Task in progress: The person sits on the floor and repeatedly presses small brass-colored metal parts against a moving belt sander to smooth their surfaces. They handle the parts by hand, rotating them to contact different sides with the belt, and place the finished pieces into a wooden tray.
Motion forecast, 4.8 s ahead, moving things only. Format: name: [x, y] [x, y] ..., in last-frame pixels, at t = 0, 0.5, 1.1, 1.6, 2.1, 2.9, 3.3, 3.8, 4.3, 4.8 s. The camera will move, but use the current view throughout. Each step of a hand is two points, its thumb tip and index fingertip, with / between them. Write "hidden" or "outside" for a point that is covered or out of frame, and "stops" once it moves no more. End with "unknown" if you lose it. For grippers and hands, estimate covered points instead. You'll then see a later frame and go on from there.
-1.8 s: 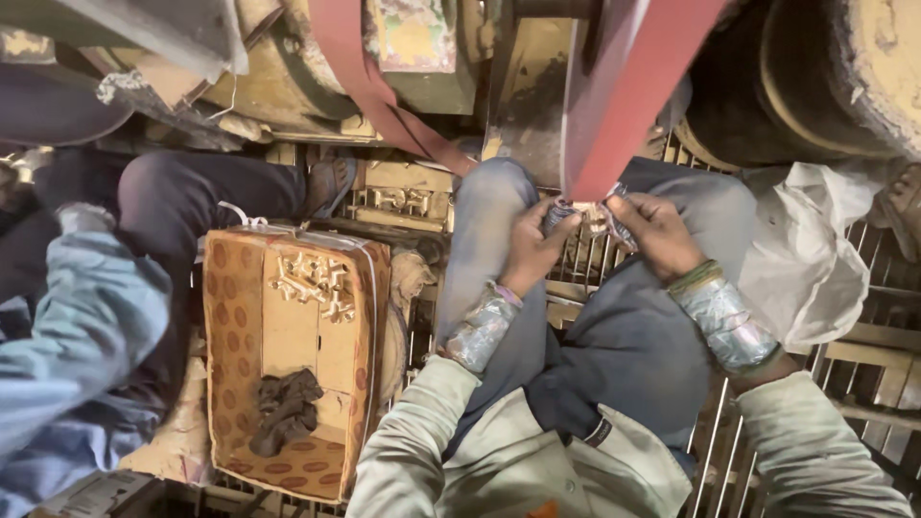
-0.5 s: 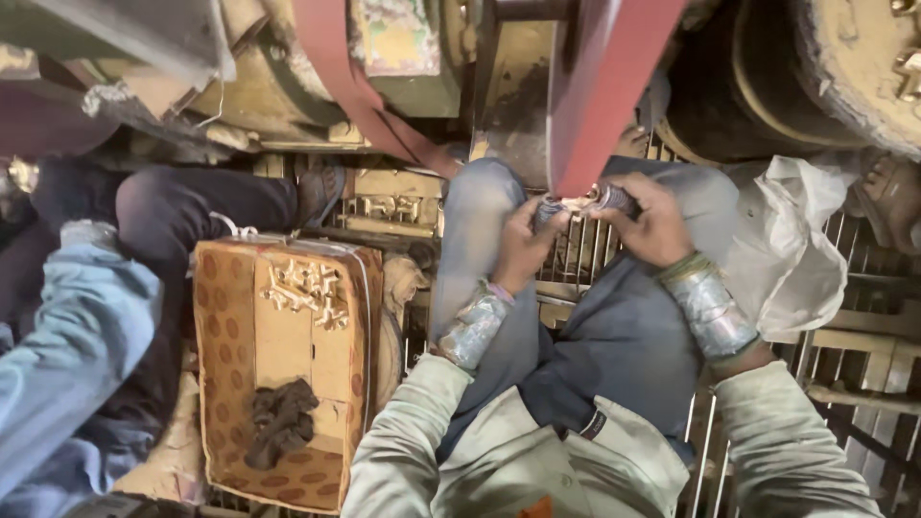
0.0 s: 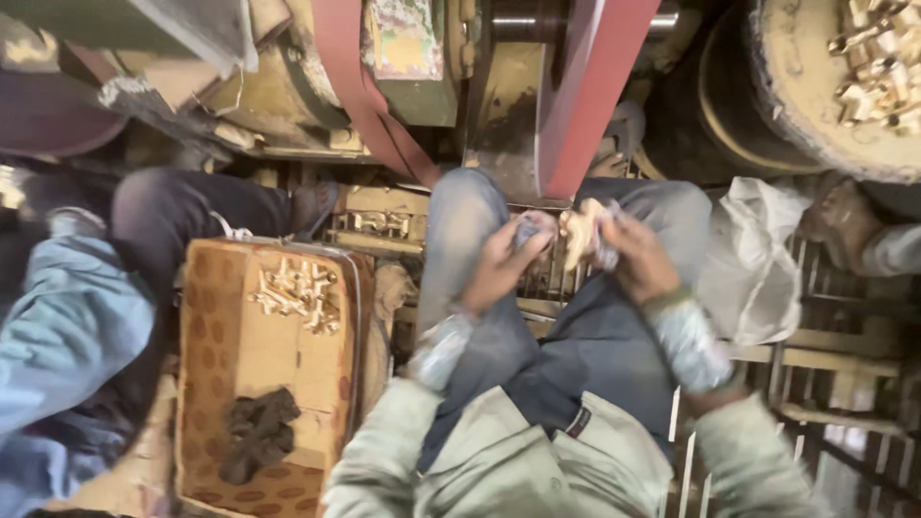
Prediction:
brass cross-shaped fitting: [580, 229] [518, 262] [565, 270] [562, 211] [557, 214] [572, 233] [564, 210] [559, 212] [566, 201] [893, 27]
small blue-grey cloth pad: [532, 230] [478, 274] [530, 265] [530, 218] [529, 214] [539, 234] [528, 217] [531, 213] [532, 206] [535, 219]
small blue-grey cloth pad: [609, 237] [554, 273] [593, 281] [586, 208] [585, 205] [599, 247] [594, 210] [587, 206] [589, 209] [876, 65]
left hand: [540, 237]/[547, 227] [492, 280]/[493, 262] [531, 274]/[539, 253] [545, 222]/[547, 213] [544, 214]/[544, 204] [555, 236]/[552, 219] [543, 219]/[543, 207] [545, 215]/[548, 211] [546, 212]/[550, 210] [548, 228]/[540, 218]
right hand: [605, 226]/[594, 217] [551, 276]/[543, 260] [583, 293]/[588, 255] [585, 218]/[575, 188] [574, 208]/[566, 206] [584, 251]/[590, 220] [585, 221]/[588, 192] [577, 206]/[572, 193] [581, 186]/[581, 206] [884, 50]/[852, 73]

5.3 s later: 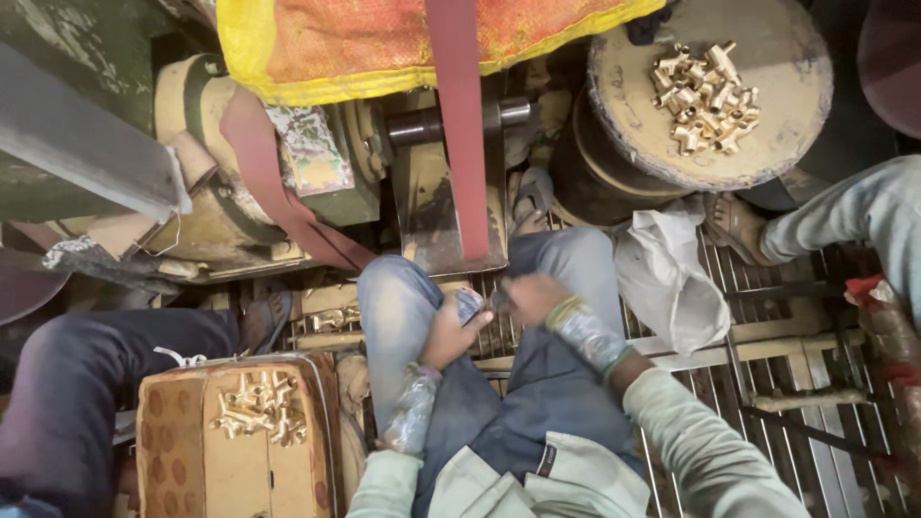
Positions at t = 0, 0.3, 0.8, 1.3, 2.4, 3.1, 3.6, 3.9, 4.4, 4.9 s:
brass cross-shaped fitting: hidden hidden hidden [259, 391] [340, 374] [495, 377] [422, 390] [412, 390] [438, 379] [502, 321]
small blue-grey cloth pad: [468, 304] [307, 418] [271, 479] [279, 400] [311, 401] [435, 378] [405, 363] [390, 368] [404, 352] [417, 338]
small blue-grey cloth pad: [502, 295] [491, 324] [509, 309] [524, 334] [412, 361] [534, 367] [454, 413] [455, 372] [450, 343] [472, 332]
left hand: [482, 308]/[470, 297] [328, 397]/[323, 396] [279, 467]/[263, 474] [285, 390]/[271, 394] [325, 382]/[324, 382] [430, 353]/[449, 354] [390, 355]/[421, 351] [396, 362]/[408, 349] [422, 356]/[415, 343] [472, 338]/[463, 326]
right hand: [504, 309]/[516, 293] [491, 329]/[498, 315] [502, 320]/[515, 296] [520, 336]/[526, 323] [410, 381]/[406, 347] [521, 385]/[516, 356] [461, 437]/[447, 407] [456, 393]/[455, 355] [450, 363]/[451, 331] [462, 324]/[461, 320]

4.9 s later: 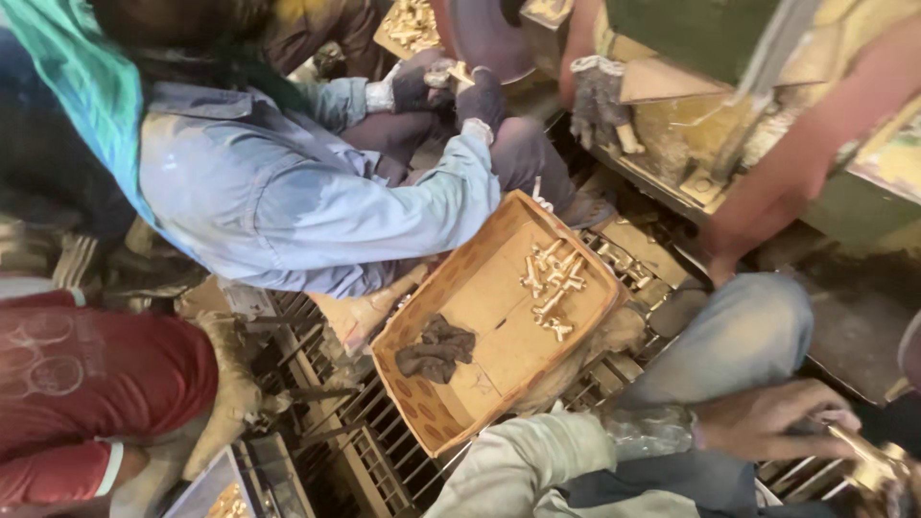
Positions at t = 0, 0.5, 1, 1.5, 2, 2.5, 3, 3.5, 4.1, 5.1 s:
brass cross-shaped fitting: [872, 468] [829, 423] [866, 423] [868, 430] [874, 413] [865, 398] [849, 399] [860, 409] [831, 380] [801, 411]
small blue-grey cloth pad: [774, 384] [789, 385] [812, 389] [815, 396] [822, 399] [824, 386] [812, 391] [809, 372] [789, 346] [778, 404]
small blue-grey cloth pad: [822, 437] [863, 459] [905, 459] [906, 463] [915, 446] [906, 425] [914, 428] [899, 456] [849, 419] [792, 452]
left hand: [834, 447]/[826, 424] [803, 396]/[810, 388] [818, 393]/[830, 392] [825, 399]/[833, 398] [825, 379]/[834, 394] [822, 358]/[835, 377] [816, 355]/[840, 374] [823, 373]/[835, 383] [814, 348]/[808, 358] [792, 416]/[797, 396]
right hand: [800, 411]/[794, 404] [845, 454]/[856, 440] [884, 451]/[893, 434] [893, 454]/[901, 436] [903, 433]/[905, 421] [896, 414]/[900, 403] [888, 409]/[912, 425] [875, 449]/[899, 439] [854, 409]/[860, 400] [814, 456]/[779, 431]

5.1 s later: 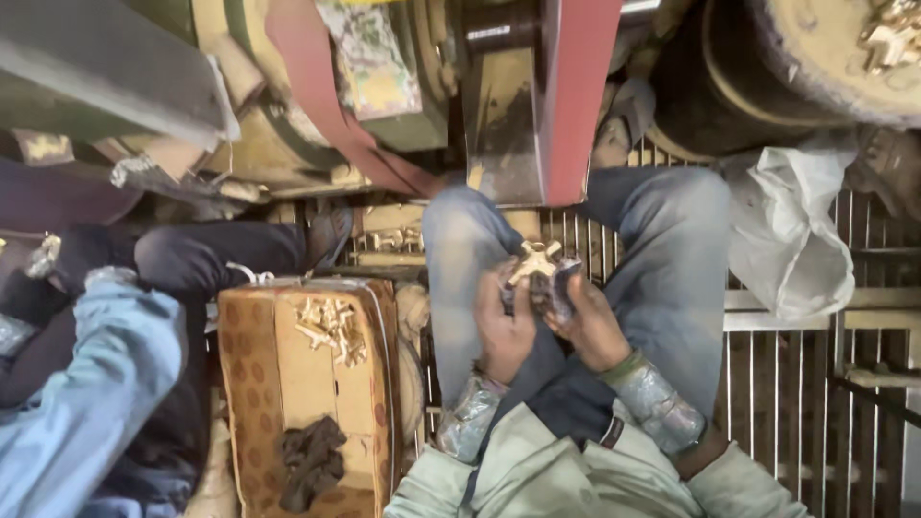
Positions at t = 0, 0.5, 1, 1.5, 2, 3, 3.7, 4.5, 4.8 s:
brass cross-shaped fitting: [537, 262] [565, 321] [565, 276] [572, 219] [564, 214] [541, 230] [543, 207] [557, 293] [559, 296]
small blue-grey cloth pad: [512, 281] [539, 299] [530, 272] [543, 228] [540, 220] [507, 233] [528, 223] [511, 307] [513, 305]
small blue-grey cloth pad: [563, 285] [596, 312] [598, 287] [604, 212] [599, 201] [582, 235] [562, 232] [600, 281] [605, 282]
left hand: [525, 281]/[517, 263] [543, 305]/[548, 268] [543, 271]/[548, 255] [549, 226]/[559, 219] [545, 213]/[552, 211] [520, 241]/[526, 225] [538, 216]/[527, 197] [536, 317]/[536, 283] [536, 314]/[539, 281]
right hand: [572, 278]/[548, 277] [582, 340]/[577, 303] [595, 289]/[586, 266] [597, 207]/[587, 206] [583, 206]/[588, 203] [572, 249]/[570, 230] [570, 212]/[561, 203] [592, 296]/[587, 264] [597, 305]/[595, 268]

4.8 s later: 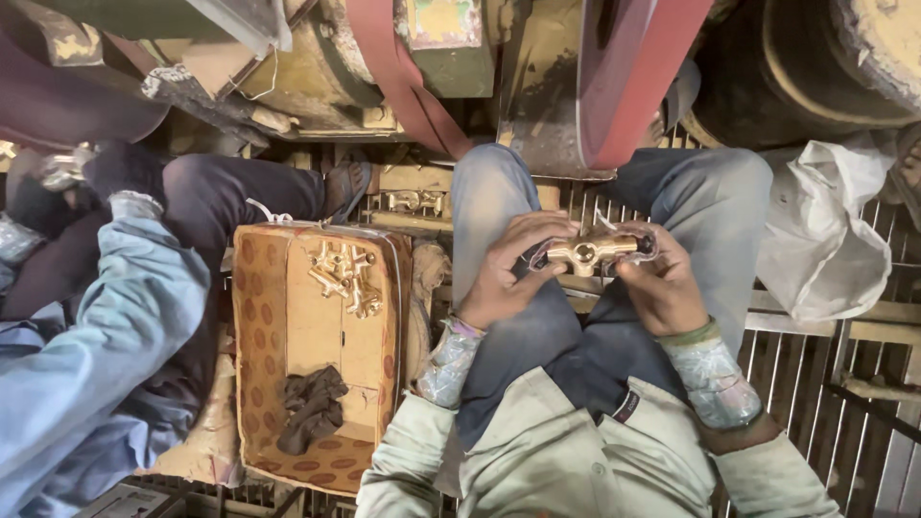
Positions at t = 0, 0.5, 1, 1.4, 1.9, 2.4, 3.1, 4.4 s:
brass cross-shaped fitting: [586, 253] [583, 252] [577, 213] [583, 176] [571, 204] [611, 235] [603, 183] [629, 186]
small blue-grey cloth pad: [541, 256] [542, 245] [546, 205] [553, 171] [538, 201] [574, 230] [570, 184] hidden
small blue-grey cloth pad: [632, 245] [637, 257] [624, 218] [619, 190] [612, 218] [642, 235] [645, 166] hidden
left hand: [563, 267]/[570, 232] [562, 262]/[573, 223] [555, 214]/[562, 196] [566, 171]/[570, 166] [558, 201]/[559, 202] [588, 249]/[595, 208] [585, 182]/[592, 181] [578, 193]/[581, 181]
right hand: [621, 267]/[622, 230] [620, 279]/[630, 241] [612, 227]/[612, 213] [612, 183]/[606, 172] [612, 217]/[598, 205] [626, 254]/[626, 223] [635, 169]/[621, 161] unknown

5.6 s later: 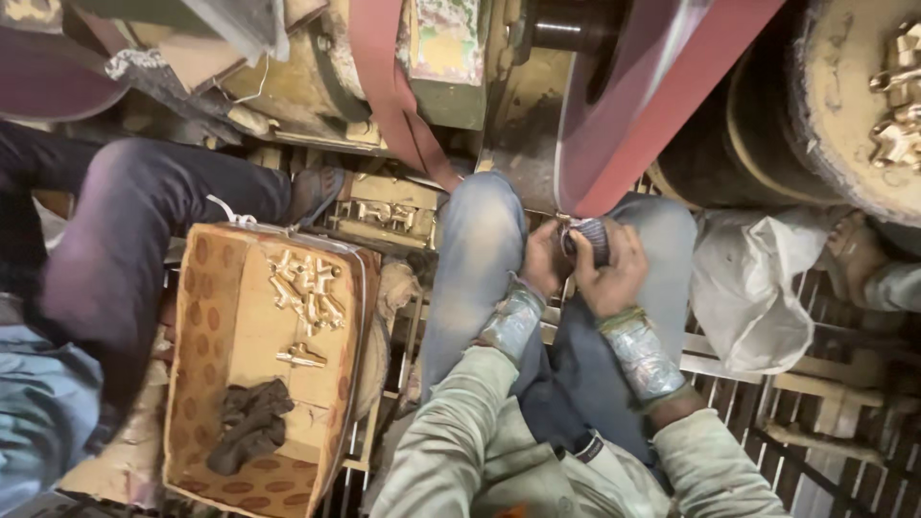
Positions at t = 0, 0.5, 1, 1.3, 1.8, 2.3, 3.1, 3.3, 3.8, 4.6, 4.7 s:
brass cross-shaped fitting: [566, 226] [557, 236] [558, 215] [548, 215] [546, 264] [536, 319] [567, 227] [562, 225] [570, 223] [580, 247] [575, 260]
small blue-grey cloth pad: hidden [522, 228] [527, 210] [526, 212] [525, 289] [520, 281] [533, 227] [533, 226] [532, 238] [531, 259] [522, 270]
small blue-grey cloth pad: [589, 240] [595, 256] [582, 233] [560, 239] [566, 284] [570, 309] [599, 230] [595, 229] [594, 231] [602, 280] [606, 297]
left hand: [558, 218]/[579, 216] [526, 235]/[543, 226] [540, 212]/[538, 207] [556, 219]/[539, 208] [537, 297]/[529, 267] [530, 287]/[533, 282] [530, 215]/[546, 224] [523, 205]/[543, 221] [549, 204]/[582, 203] [547, 256]/[549, 256] [536, 270]/[536, 261]
right hand: [579, 234]/[598, 222] [587, 264]/[594, 249] [588, 224]/[577, 217] [574, 225]/[559, 216] [581, 283]/[552, 275] [563, 333]/[562, 296] [583, 241]/[578, 217] [576, 238]/[580, 218] [580, 231]/[594, 212] [604, 277]/[594, 265] [623, 287]/[595, 279]

